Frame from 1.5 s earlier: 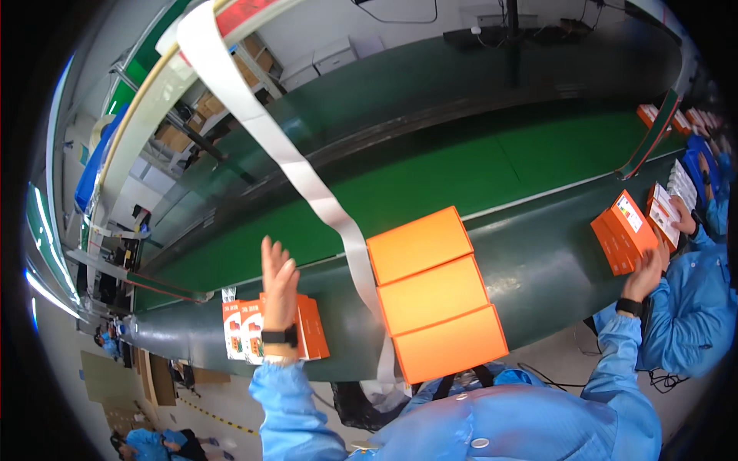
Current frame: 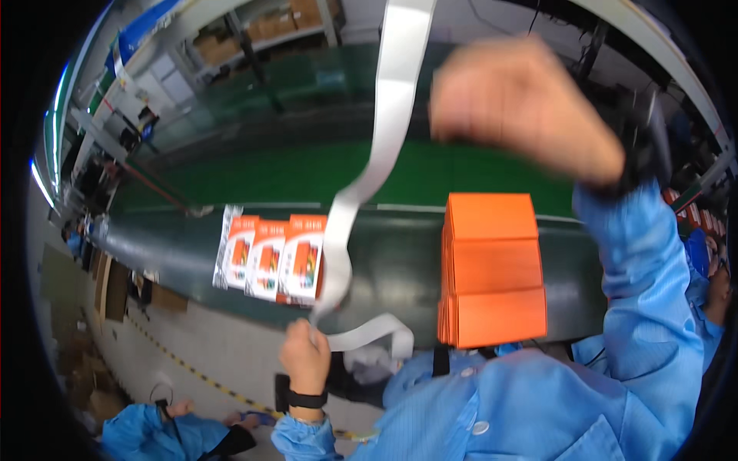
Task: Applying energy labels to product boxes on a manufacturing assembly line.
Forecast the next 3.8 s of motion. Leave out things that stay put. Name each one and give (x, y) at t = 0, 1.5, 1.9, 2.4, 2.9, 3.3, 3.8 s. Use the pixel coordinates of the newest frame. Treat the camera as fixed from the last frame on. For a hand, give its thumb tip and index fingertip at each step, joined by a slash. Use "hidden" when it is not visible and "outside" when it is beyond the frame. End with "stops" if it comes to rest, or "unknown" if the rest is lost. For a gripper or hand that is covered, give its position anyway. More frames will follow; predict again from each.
long strip of energy labels: (344, 213) (390, 237) (422, 247) (375, 194) (376, 209) (421, 247) (414, 244)
energy label sticker: hidden (455, 334) (479, 324) (545, 297) (507, 303) (490, 306) (488, 306)
energy label sticker: hidden (408, 279) (421, 292) (396, 282) (373, 272) (429, 303) (429, 302)
energy label sticker: hidden (396, 232) (421, 261) (398, 244) (376, 229) (419, 277) (415, 273)
left hand: (315, 331)/(310, 333) (413, 298)/(430, 309) (423, 301)/(434, 299) (341, 226)/(359, 219) (388, 304)/(392, 278) (452, 327)/(451, 317) (453, 328)/(451, 317)
right hand: (448, 123)/(450, 119) (447, 326)/(446, 294) (443, 324)/(442, 308) (557, 293)/(558, 279) (487, 307)/(471, 272) (479, 309)/(458, 277) (478, 310)/(458, 277)

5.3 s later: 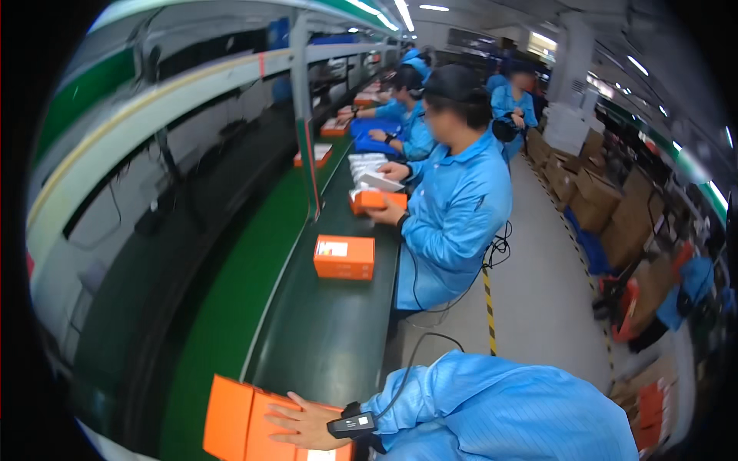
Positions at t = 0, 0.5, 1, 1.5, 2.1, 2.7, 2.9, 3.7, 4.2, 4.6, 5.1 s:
long strip of energy labels: hidden (205, 442) outside (221, 450) outside outside outside outside outside (193, 460) outside
energy label sticker: hidden outside outside outside (257, 459) (270, 447) (270, 448) (268, 449) (275, 459) (271, 440) (271, 440)
left hand: outside outside outside outside outside outside/(281, 460) outside/(279, 460) outside/(280, 460) (273, 454)/(272, 456) (274, 454)/(271, 457) outside
right hand: (296, 446)/(270, 435) (285, 455)/(263, 443) outside outside (253, 446)/(232, 445) (270, 441)/(233, 441) (271, 441)/(233, 444) (266, 443)/(231, 448) (271, 448)/(237, 449) (258, 447)/(230, 448) outside

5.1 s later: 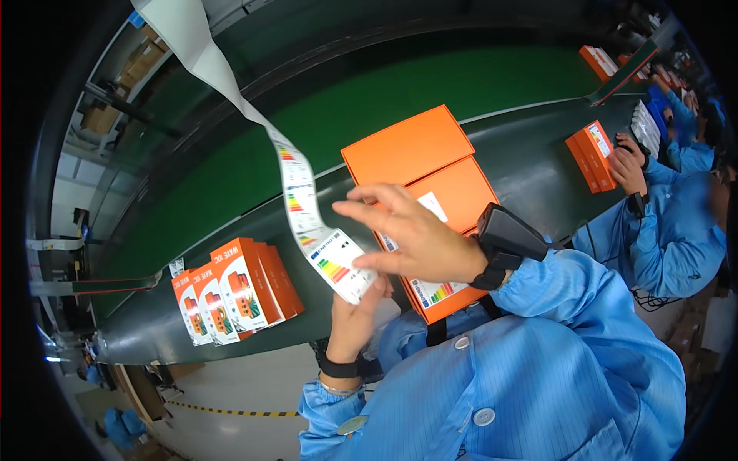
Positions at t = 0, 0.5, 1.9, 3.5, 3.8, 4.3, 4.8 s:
long strip of energy labels: (296, 184) (312, 215) (282, 140) (277, 142) (278, 134) (262, 123) (282, 168)
orange product box: (406, 148) (406, 148) (406, 148) (406, 148) (406, 148) (397, 138) (430, 201)
orange product box: (436, 205) (436, 205) (436, 205) (436, 205) (436, 205) (436, 205) (440, 235)
energy label sticker: (343, 265) (369, 316) (386, 169) (371, 189) (373, 180) (371, 151) (402, 214)
energy label sticker: (310, 236) (330, 297) (322, 186) (328, 193) (327, 190) (304, 179) (337, 240)
left hand: (380, 278)/(382, 271) (304, 305)/(352, 269) (357, 196)/(353, 189) (366, 204)/(356, 192) (366, 199)/(355, 190) (341, 190)/(335, 179) (370, 245)/(371, 232)
right hand: (363, 262)/(344, 211) (372, 303)/(357, 297) (382, 156)/(341, 134) (366, 172)/(331, 152) (364, 160)/(341, 136) (431, 94)/(420, 93) (466, 155)/(443, 160)

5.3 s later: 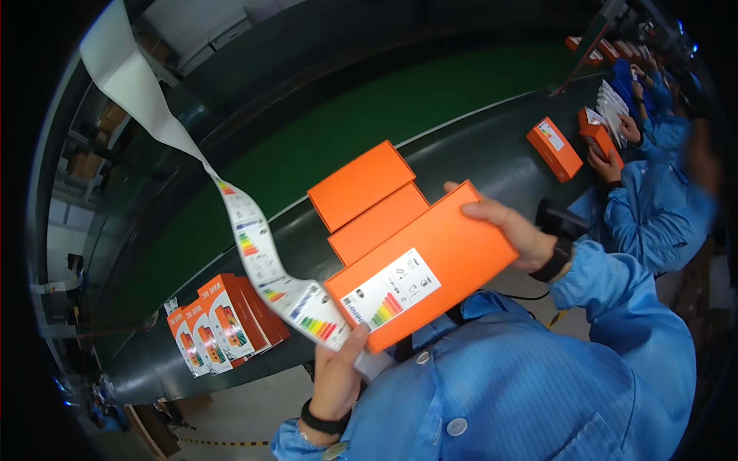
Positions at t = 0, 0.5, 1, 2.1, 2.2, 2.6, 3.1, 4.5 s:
long strip of energy labels: (248, 230) (256, 209) (239, 216) (219, 249) (218, 253) (222, 268) (239, 268) (263, 264)
orange product box: (420, 266) (461, 251) (462, 232) (516, 178) (517, 172) (533, 167) (524, 167) (524, 167)
orange product box: hidden hidden hidden (501, 194) (502, 185) (515, 179) (503, 182) (503, 182)
orange product box: hidden hidden hidden (488, 203) (490, 196) (501, 190) (488, 194) (488, 194)
energy label sticker: (391, 289) (446, 263) (448, 244) (508, 163) (511, 155) (532, 152) (524, 152) (524, 152)
energy label sticker: (319, 317) (366, 308) (351, 295) hidden hidden (256, 333) (270, 341) (349, 315)
energy label sticker: hidden hidden hidden hidden hidden hidden (253, 313) (285, 313)
energy label sticker: hidden hidden hidden hidden hidden hidden (243, 281) (267, 269)
left hand: (358, 331)/(347, 303) (406, 314)/(393, 299) (398, 309)/(384, 287) (250, 320)/(249, 305) (256, 329)/(240, 309) (279, 348)/(274, 324) (293, 356)/(299, 337) (303, 328)/(304, 323)
right hand: (468, 199)/(443, 196) (503, 214)/(477, 216) (515, 182)/(490, 184) (539, 215)/(529, 204) (543, 207)/(530, 198) (563, 200)/(563, 195) (276, 335)/(254, 312) (355, 306)/(321, 296)

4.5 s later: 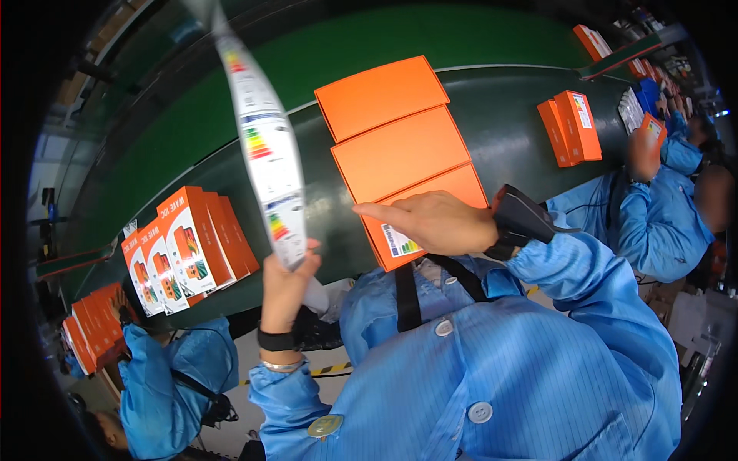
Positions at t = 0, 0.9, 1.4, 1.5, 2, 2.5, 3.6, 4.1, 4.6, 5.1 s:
long strip of energy labels: (265, 144) (293, 141) (295, 139) (295, 139) (294, 138) (297, 139) (237, 107) (242, 141) (135, 156) (229, 138)
energy label sticker: (401, 239) (387, 237) (386, 237) (386, 237) (383, 237) (384, 245) hidden hidden (397, 231) (397, 231)
energy label sticker: (286, 228) (330, 226) (330, 224) (331, 224) (330, 224) (334, 227) (328, 238) (334, 301) (378, 195) (362, 168)
energy label sticker: (271, 152) (305, 163) (305, 160) (306, 158) (303, 159) (310, 167) (270, 159) (279, 203) (181, 203) (255, 184)
left hand: (314, 255)/(315, 247) (373, 243)/(362, 229) (373, 244)/(363, 228) (373, 244)/(363, 228) (373, 245)/(362, 227) (374, 242)/(362, 229) (346, 254)/(359, 254) (293, 241)/(310, 213) (205, 199)/(226, 182) (290, 198)/(287, 187)
right hand: (409, 227)/(362, 203) (394, 220)/(348, 194) (385, 221)/(346, 191) (384, 224)/(350, 192) (383, 226)/(348, 191) (383, 222)/(355, 199) (345, 234)/(330, 181) (345, 257)/(322, 240) (399, 208)/(384, 182) (375, 168)/(333, 134)

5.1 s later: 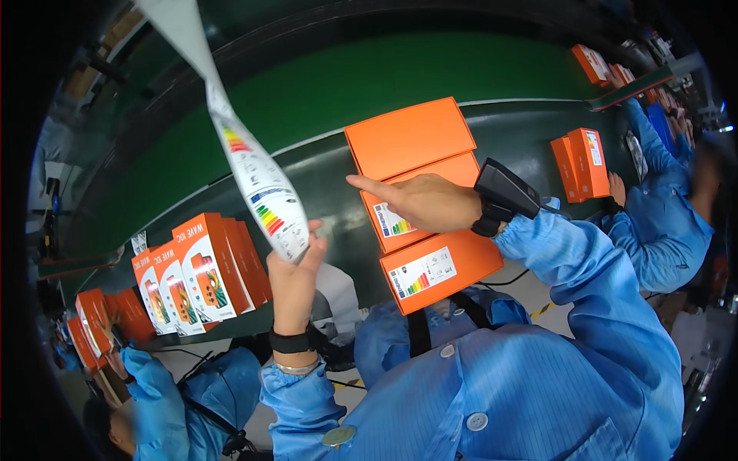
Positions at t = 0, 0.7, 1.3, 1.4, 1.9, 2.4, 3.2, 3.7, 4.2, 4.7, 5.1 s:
long strip of energy labels: (254, 173) (314, 174) (329, 163) (328, 164) (330, 141) (308, 112) (254, 84) (220, 179) (287, 121) (304, 108) (305, 106)
energy label sticker: (394, 219) (389, 221) (386, 216) (406, 208) stops
energy label sticker: (280, 222) (330, 216) (344, 206) (344, 208) (340, 204) (365, 250) (457, 231) (405, 150) (387, 154) stops
left hand: (317, 238)/(313, 226) (358, 233)/(357, 230) (378, 221)/(371, 223) (377, 223)/(370, 225) (373, 227)/(364, 224) (369, 270)/(377, 244) (279, 171)/(298, 174) (268, 239)/(271, 236) (329, 191)/(329, 182) (365, 173)/(356, 168) (366, 171)/(359, 167)
right hand: (400, 210)/(360, 175) (402, 210)/(352, 182) (402, 201)/(370, 169) (431, 178)/(407, 144) (445, 160)/(448, 134) (393, 227)/(388, 193) (430, 264)/(430, 261) (399, 139)/(369, 105) (378, 142)/(337, 120) (378, 144)/(339, 115) (383, 143)/(341, 115)

